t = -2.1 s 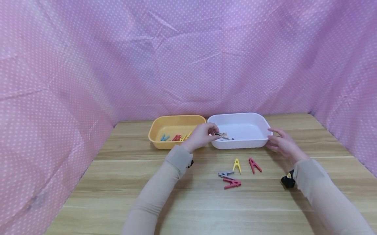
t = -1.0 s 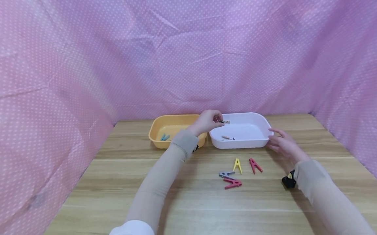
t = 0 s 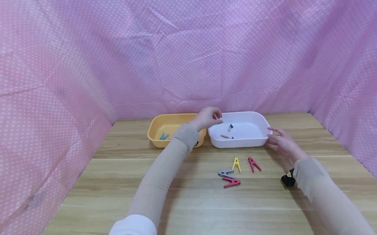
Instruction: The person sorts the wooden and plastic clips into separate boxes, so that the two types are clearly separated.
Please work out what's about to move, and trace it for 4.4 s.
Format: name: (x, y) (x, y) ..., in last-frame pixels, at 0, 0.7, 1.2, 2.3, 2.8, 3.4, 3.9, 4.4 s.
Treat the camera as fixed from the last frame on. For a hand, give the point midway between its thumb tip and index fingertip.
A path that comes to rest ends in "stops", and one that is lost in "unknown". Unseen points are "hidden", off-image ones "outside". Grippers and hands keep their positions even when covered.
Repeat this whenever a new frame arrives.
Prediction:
left hand: (221, 120) (224, 126) (225, 131) (225, 148) (228, 158) (227, 168) (229, 171) (230, 171)

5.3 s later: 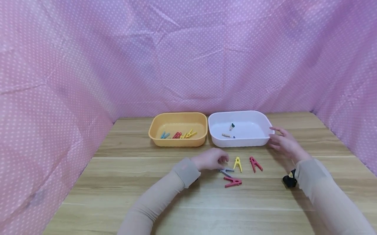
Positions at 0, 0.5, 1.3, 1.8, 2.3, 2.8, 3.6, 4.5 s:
gray plastic clip: (226, 172) (225, 170) (224, 169) (224, 167) (224, 163) (225, 160) (218, 159) (207, 157)
left hand: (226, 167) (224, 169) (223, 172) (223, 170) (225, 168) (226, 163) (218, 161) (207, 160)

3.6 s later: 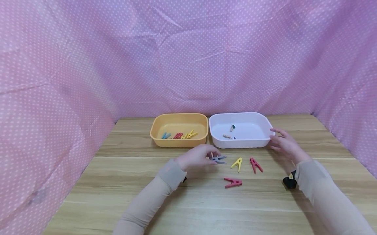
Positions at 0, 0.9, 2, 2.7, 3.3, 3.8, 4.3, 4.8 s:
gray plastic clip: (219, 159) (208, 157) (191, 150) (178, 137) (178, 124) (179, 120) (181, 122) (191, 137)
left hand: (219, 162) (208, 160) (190, 154) (177, 140) (176, 127) (177, 122) stops

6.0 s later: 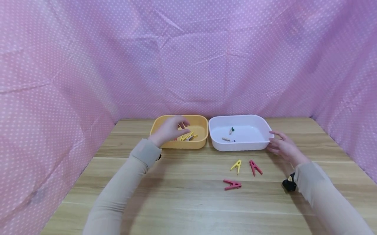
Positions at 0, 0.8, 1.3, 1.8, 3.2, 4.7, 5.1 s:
left hand: (188, 129) (195, 139) (198, 144) (205, 150) (224, 175) (233, 195) (233, 193)

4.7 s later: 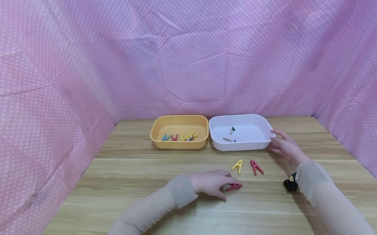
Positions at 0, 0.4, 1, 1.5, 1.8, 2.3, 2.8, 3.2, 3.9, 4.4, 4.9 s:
red plastic clip: (234, 186) (233, 187) (234, 186) (236, 187) (237, 189) (234, 181) (230, 167) (225, 163) (215, 162) (209, 158) (202, 153)
left hand: (234, 196) (234, 193) (237, 193) (238, 194) (237, 195) (234, 186) (231, 172) (226, 168) (216, 165) (208, 163) (199, 156)

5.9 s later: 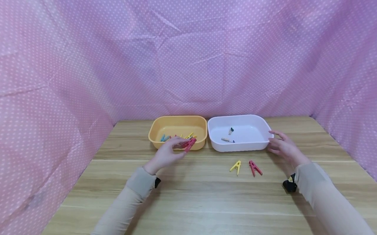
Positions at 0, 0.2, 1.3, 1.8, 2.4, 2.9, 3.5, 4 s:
red plastic clip: (189, 144) (187, 141) (175, 135) (171, 130) (170, 124) (174, 121) (178, 119) (184, 138)
left hand: (186, 148) (184, 146) (173, 138) (169, 134) (167, 127) (172, 124) (175, 122) (173, 121)

